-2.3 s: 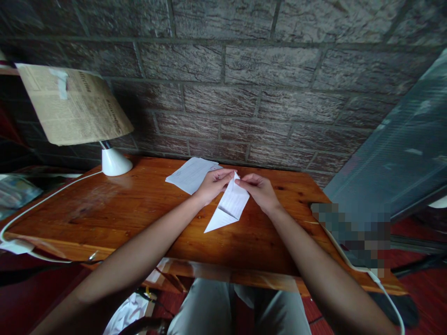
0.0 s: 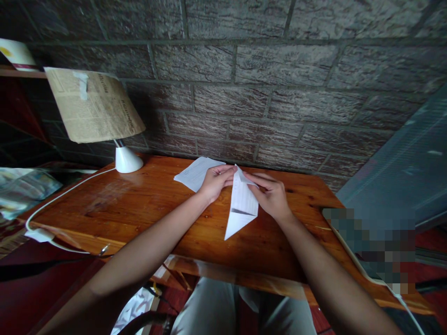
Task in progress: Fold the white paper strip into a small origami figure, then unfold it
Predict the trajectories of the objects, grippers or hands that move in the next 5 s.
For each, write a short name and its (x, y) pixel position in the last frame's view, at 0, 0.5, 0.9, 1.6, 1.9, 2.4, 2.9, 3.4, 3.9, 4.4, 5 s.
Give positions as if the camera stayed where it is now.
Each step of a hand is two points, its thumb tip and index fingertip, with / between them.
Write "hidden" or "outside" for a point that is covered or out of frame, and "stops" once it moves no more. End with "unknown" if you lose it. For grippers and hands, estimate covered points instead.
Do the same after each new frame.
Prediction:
folded white paper: (242, 203) (231, 204) (229, 204) (228, 200) (229, 199) (229, 198) (229, 198) (229, 199) (230, 202) (226, 198) (227, 198)
right hand: (248, 183)/(241, 174) (242, 190)/(232, 179) (237, 191)/(231, 182) (241, 185)/(238, 184) (239, 186)/(238, 183) (239, 185)/(239, 184) (239, 185)/(239, 185) (238, 185)/(239, 186) (238, 186)/(238, 186) stops

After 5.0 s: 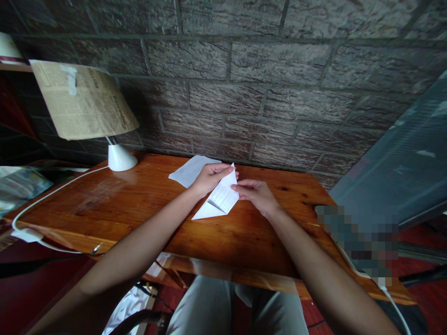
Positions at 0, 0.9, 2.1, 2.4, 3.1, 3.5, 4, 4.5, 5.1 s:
folded white paper: (221, 195) (222, 194) (230, 186) (230, 191) (223, 192) (224, 195) (218, 197) (227, 203) (235, 195)
left hand: (235, 168)/(236, 169) (236, 170)/(235, 172) (234, 170)/(236, 173) (236, 175)/(237, 174) (232, 165)/(233, 171) (235, 174)/(234, 169) (229, 159)/(230, 170) (237, 170)/(235, 175) (240, 182)/(240, 182)
right hand: (232, 186)/(232, 186) (234, 188)/(230, 188) (240, 179)/(240, 178) (239, 181)/(239, 180) (235, 183)/(234, 186) (235, 185)/(235, 188) (230, 185)/(230, 189) (233, 183)/(230, 182) (246, 172)/(244, 174)

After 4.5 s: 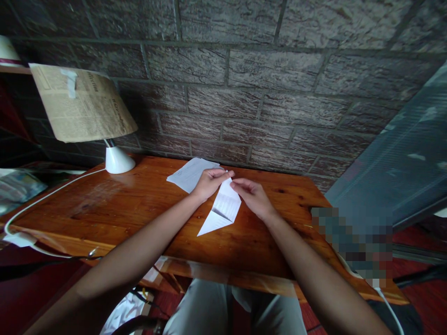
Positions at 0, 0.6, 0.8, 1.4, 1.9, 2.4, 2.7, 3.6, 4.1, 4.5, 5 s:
folded white paper: (224, 206) (232, 198) (234, 198) (232, 194) (231, 189) (227, 192) (226, 195) (228, 195) (230, 198) (228, 198) (227, 200)
left hand: (234, 172)/(232, 178) (237, 185)/(237, 184) (237, 186)/(237, 185) (236, 181)/(235, 179) (235, 184)/(237, 177) (237, 177)/(236, 181) (239, 179)/(239, 179) stops
right hand: (231, 185)/(228, 184) (243, 175)/(242, 177) (244, 175)/(242, 175) (239, 178)/(237, 179) (240, 178)/(237, 180) (239, 180)/(238, 178) stops

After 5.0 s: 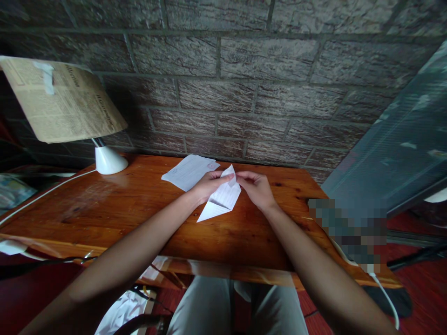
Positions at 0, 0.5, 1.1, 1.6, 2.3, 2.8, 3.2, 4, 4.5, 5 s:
folded white paper: (223, 196) (224, 197) (226, 198) (232, 197) (234, 197) (230, 197) (231, 200) (223, 196) stops

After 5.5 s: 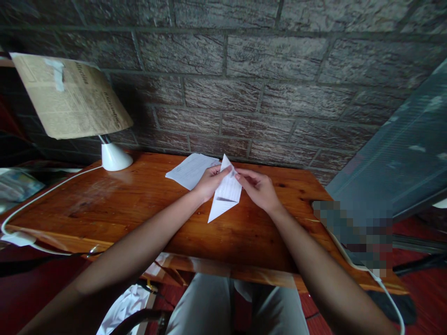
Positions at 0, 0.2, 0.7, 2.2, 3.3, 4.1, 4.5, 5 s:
folded white paper: (226, 190) (226, 190) (243, 196) (248, 169) (249, 170) (247, 171) (247, 172) (245, 176)
left hand: (235, 168)/(233, 172) (232, 162)/(234, 169) (234, 177)/(234, 175) (239, 172)/(240, 165) (240, 174)/(241, 174) (241, 174)/(243, 171) (242, 175)/(245, 170) (241, 178)/(245, 172)
right hand: (236, 177)/(232, 171) (238, 177)/(234, 171) (239, 176)/(238, 172) (238, 177)/(241, 181) (239, 172)/(241, 171) stops

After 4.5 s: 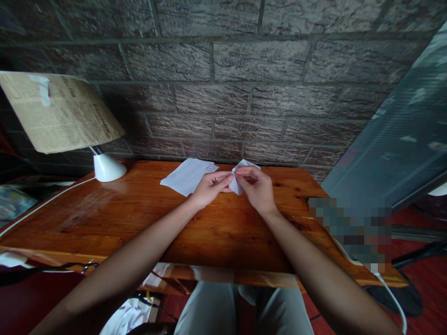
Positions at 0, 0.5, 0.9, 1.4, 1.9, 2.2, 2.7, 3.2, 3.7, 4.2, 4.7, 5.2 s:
folded white paper: (240, 174) (238, 179) (237, 174) (234, 176) (237, 177) (236, 179) (232, 179) (234, 181) stops
left hand: (235, 178)/(238, 173) (234, 180)/(239, 175) (233, 175)/(232, 169) (231, 175)/(229, 165) (234, 179)/(236, 174) (235, 180)/(234, 175) (231, 173)/(230, 174) (229, 175)/(234, 177) (232, 178)/(234, 176) (233, 177)/(233, 178) stops
right hand: (236, 174)/(236, 172) (235, 176)/(236, 173) (238, 175)/(235, 169) (233, 177)/(232, 176) (236, 176)/(235, 177) (236, 177)/(234, 178) (231, 179)/(228, 178) (234, 175)/(235, 181) (232, 178)/(232, 182) (232, 179)/(232, 182) (231, 181)/(229, 181) (230, 182)/(228, 182)

